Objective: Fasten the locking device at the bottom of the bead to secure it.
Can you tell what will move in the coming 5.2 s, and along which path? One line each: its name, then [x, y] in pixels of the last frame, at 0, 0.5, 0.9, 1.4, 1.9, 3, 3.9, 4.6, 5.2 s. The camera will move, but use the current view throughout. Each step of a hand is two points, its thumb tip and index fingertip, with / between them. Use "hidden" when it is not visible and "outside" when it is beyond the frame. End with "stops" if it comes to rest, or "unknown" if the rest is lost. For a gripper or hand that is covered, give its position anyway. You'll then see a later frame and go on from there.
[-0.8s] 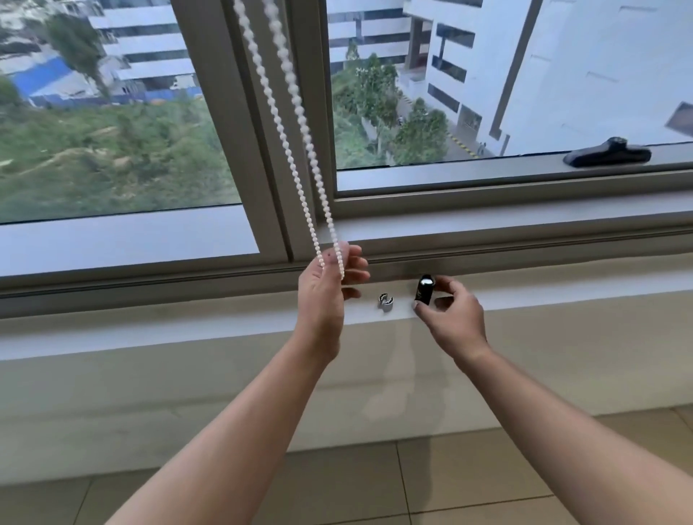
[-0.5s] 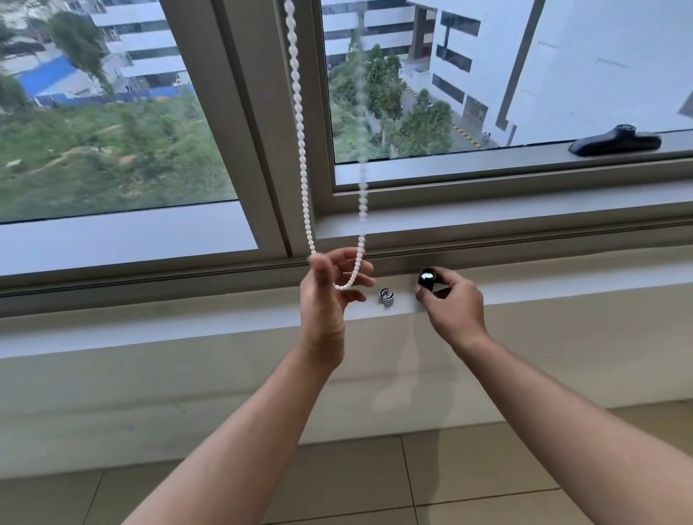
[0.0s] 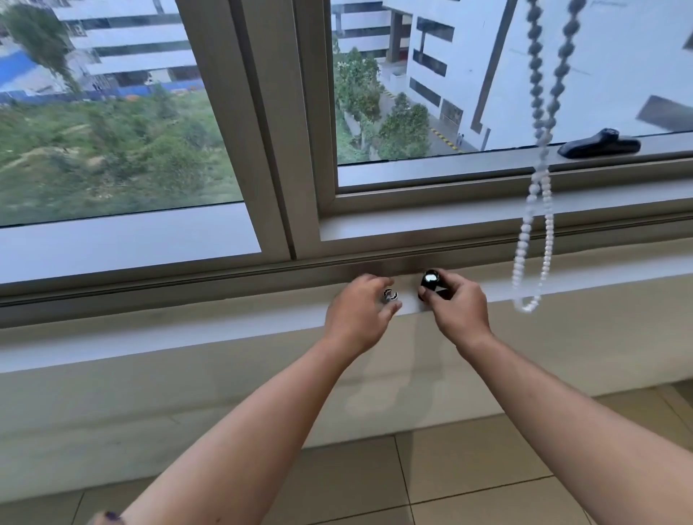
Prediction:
white bead chain loop: [540, 179] [540, 179] [540, 179] [540, 179] [540, 179] [332, 120] [301, 128] [234, 134] [221, 136]
black cylindrical chain weight: [431, 283] [422, 293] [295, 316] [268, 320] [306, 275] [252, 374] [246, 380] [170, 399] [162, 395]
small silver locking cap: [390, 296] [372, 305] [285, 329] [195, 333] [126, 367] [188, 346] [191, 349] [83, 387] [84, 403]
left hand: [399, 299]/[390, 280] [381, 311]/[372, 295] [299, 333]/[297, 325] [214, 341]/[204, 322] [152, 375]/[142, 347] [213, 353]/[210, 321] [206, 337]/[221, 307] [129, 380]/[118, 327] [130, 406]/[112, 335]
right hand: [419, 287]/[422, 277] [413, 290]/[414, 280] [283, 337]/[271, 308] [259, 340]/[247, 319] [285, 281]/[302, 252] [245, 392]/[216, 361] [239, 401]/[219, 394] [151, 417]/[198, 362] [152, 454]/[156, 362]

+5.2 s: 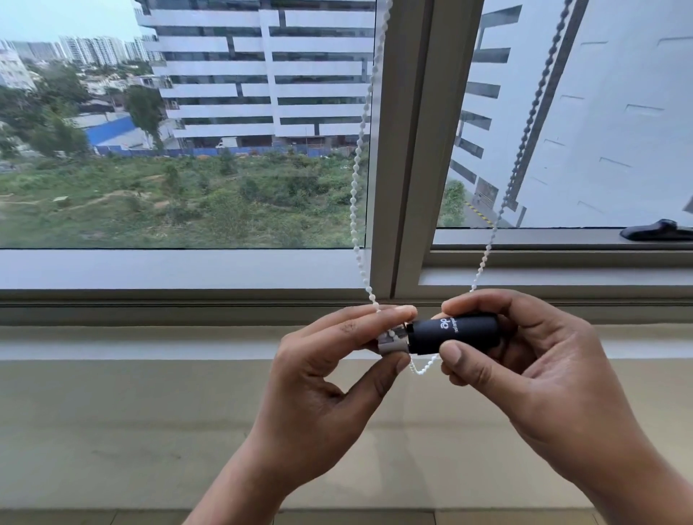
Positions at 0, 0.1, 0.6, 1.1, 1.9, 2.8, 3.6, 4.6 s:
white bead chain loop: [354, 200] [354, 201] [362, 202] [360, 201] [378, 205] [448, 193] [449, 173] [443, 168]
black cylindrical chain weight: [454, 333] [455, 334] [458, 338] [455, 344] [462, 349] [443, 360] [417, 338] [413, 336]
small silver locking cap: [393, 339] [393, 340] [394, 343] [391, 346] [398, 347] [411, 342] [417, 314] [413, 312]
left hand: [398, 351]/[401, 306] [398, 350]/[401, 303] [397, 356]/[398, 301] [398, 360]/[399, 303] [414, 365]/[393, 295] [424, 361]/[405, 315] [418, 328]/[425, 325] [412, 325]/[420, 320]
right hand: [449, 363]/[446, 317] [448, 363]/[446, 320] [451, 364]/[447, 315] [446, 373]/[440, 324] [448, 375]/[448, 330] [420, 374]/[423, 339] [422, 326]/[416, 313] [417, 325]/[414, 314]

